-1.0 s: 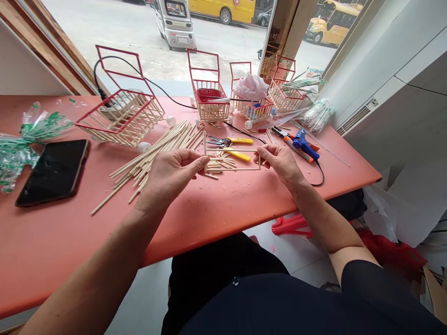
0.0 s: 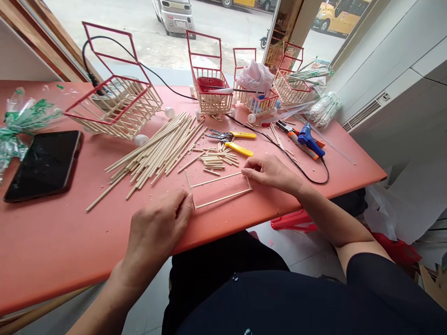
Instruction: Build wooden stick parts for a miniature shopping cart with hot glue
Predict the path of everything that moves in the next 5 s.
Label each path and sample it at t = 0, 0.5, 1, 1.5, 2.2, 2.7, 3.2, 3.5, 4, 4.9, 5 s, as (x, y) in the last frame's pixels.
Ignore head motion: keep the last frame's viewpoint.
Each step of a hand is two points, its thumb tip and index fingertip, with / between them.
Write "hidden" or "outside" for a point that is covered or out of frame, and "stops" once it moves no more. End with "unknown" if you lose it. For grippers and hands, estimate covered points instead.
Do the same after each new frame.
left hand: (186, 196)/(180, 214) (191, 199)/(186, 212) (192, 206)/(195, 207) (192, 209)/(195, 211) (192, 208)/(194, 211) (193, 207)/(195, 211) (185, 203)/(189, 205) (182, 199)/(188, 205) (187, 202)/(191, 208) (185, 189)/(187, 184) (187, 189)/(189, 186)
right hand: (244, 171)/(247, 178) (219, 158)/(217, 161) (223, 175)/(232, 182) (233, 184)/(241, 192) (231, 184)/(240, 190) (225, 161)/(233, 166) (243, 162)/(243, 166) (243, 175)/(243, 176) (243, 177)/(245, 178) (249, 172)/(248, 175) (247, 174)/(242, 174)

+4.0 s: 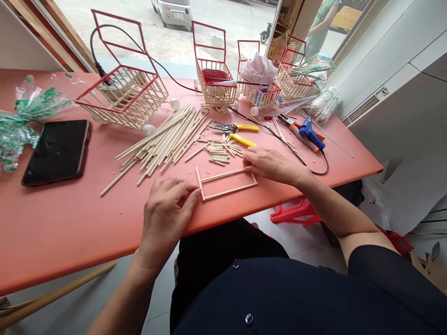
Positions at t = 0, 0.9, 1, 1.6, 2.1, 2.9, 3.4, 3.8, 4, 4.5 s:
rectangular wooden stick frame: (227, 183) (231, 172) (230, 172) (229, 174) (230, 176) (234, 104) (230, 107) (230, 108) stops
left hand: (196, 189)/(199, 195) (194, 175)/(195, 171) (195, 176)/(197, 174) (196, 175)/(199, 177) (194, 177)/(198, 179) (189, 181)/(193, 184) (191, 182)/(194, 185) (191, 181)/(191, 191) (190, 180)/(180, 202) (189, 154)/(190, 157)
right hand: (246, 168)/(248, 169) (253, 161)/(253, 164) (252, 163)/(247, 163) (251, 163)/(249, 170) (251, 164)/(249, 171) (250, 100)/(247, 103) (248, 102)/(246, 104) (249, 103)/(246, 103) (254, 101)/(249, 99) (255, 116)/(249, 119)

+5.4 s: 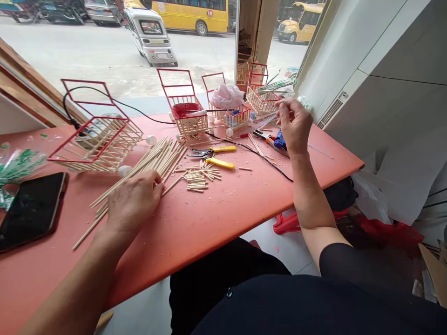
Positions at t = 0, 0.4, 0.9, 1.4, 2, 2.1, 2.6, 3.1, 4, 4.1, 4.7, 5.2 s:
medium wooden stick: (174, 183) (174, 183) (179, 181) (173, 178) (224, 186) (230, 186) (201, 177) (165, 198) (172, 202) (171, 202) (173, 210) (172, 213)
long wooden stick: (256, 145) (256, 145) (256, 145) (256, 145) (243, 138) (238, 150) (210, 189) (212, 201) stops
medium wooden stick: hidden hidden hidden hidden (237, 138) (233, 149) (214, 190) (207, 196) stops
left hand: (161, 181)/(160, 188) (167, 188)/(168, 192) (167, 191)/(168, 197) (163, 186)/(159, 193) (210, 192)/(213, 198) (216, 193)/(217, 198) (205, 168)/(199, 175) (170, 166)/(166, 171) (176, 171)/(175, 174) (177, 171)/(176, 174) (197, 184)/(196, 179) (199, 180)/(197, 183)
right hand: (282, 101)/(270, 105) (255, 148)/(256, 146) (259, 149)/(261, 145) (260, 146)/(261, 144) (243, 152)/(247, 152) (233, 161)/(240, 159) (215, 196)/(221, 197) (229, 202)/(240, 204) (221, 174)/(220, 173) (221, 174)/(222, 174) (208, 181)/(218, 182) (206, 184)/(215, 186)

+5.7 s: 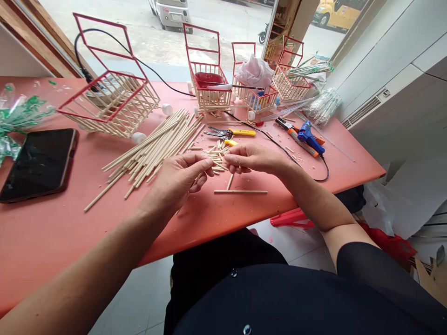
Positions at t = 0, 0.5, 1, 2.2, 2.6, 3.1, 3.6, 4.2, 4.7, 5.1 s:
left hand: (218, 162)/(211, 171) (217, 159)/(211, 169) (211, 156)/(205, 160) (205, 155)/(197, 152) (203, 155)/(196, 152) (203, 154)/(196, 153) (202, 154)/(195, 152) (206, 156)/(198, 154) (215, 162)/(208, 160) (217, 161)/(209, 161)
right hand: (217, 163)/(229, 171) (223, 167)/(230, 171) (233, 153)/(239, 158) (222, 169)/(221, 168) (222, 166)/(223, 167) (223, 159)/(221, 163) (217, 168)/(219, 170) (223, 161)/(225, 163) (224, 162)/(227, 166) (222, 163)/(226, 167)

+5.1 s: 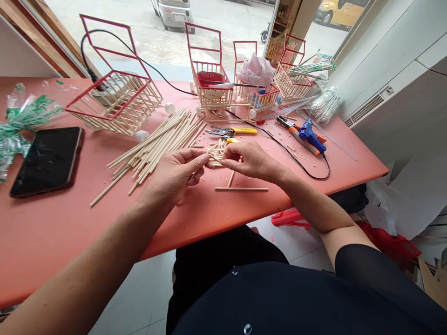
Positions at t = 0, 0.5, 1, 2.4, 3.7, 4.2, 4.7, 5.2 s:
blue hot glue gun: (311, 137) (311, 137) (311, 137) (311, 137) (311, 137) (305, 135) (306, 133) (340, 105)
medium wooden stick: (186, 190) (187, 190) (190, 190) (197, 189) hidden (214, 180) stops
short wooden stick piece: (216, 159) (214, 162) (215, 161) hidden (231, 169) (225, 162) (226, 163) (222, 160)
left hand: (219, 158)/(210, 158) (222, 162)/(211, 161) (220, 159)/(214, 162) (232, 169)/(221, 173) (241, 175)/(233, 162) (237, 175)/(224, 168) (237, 176)/(224, 170) (229, 168)/(223, 167)
right hand: (223, 161)/(228, 165) (216, 170)/(225, 173) (217, 167)/(220, 169) (241, 163)/(245, 168) (230, 162)/(235, 168) (291, 136)/(297, 128) (299, 143)/(310, 135) (326, 117)/(326, 113)

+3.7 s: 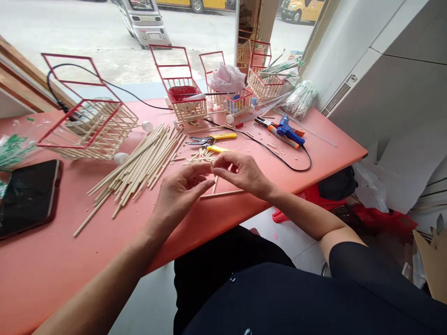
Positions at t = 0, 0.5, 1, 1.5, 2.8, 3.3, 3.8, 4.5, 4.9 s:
blue hot glue gun: (288, 131) (282, 130) (285, 128) (307, 97) (236, 149) (236, 149) (241, 143) (235, 148) (236, 150)
short wooden stick piece: (210, 175) (202, 169) (203, 170) (200, 167) (196, 161) (195, 161) stops
left hand: (219, 179)/(212, 168) (215, 180)/(203, 176) (216, 181)/(204, 177) (207, 174)/(203, 174) (198, 170)/(198, 169) stops
right hand: (206, 169)/(215, 173) (268, 133)/(273, 124) (280, 138)/(289, 129) (296, 111)/(297, 106) (233, 167)/(250, 173) (234, 170)/(250, 172) (241, 161)/(247, 172) (238, 166)/(248, 173) (239, 167)/(248, 172)

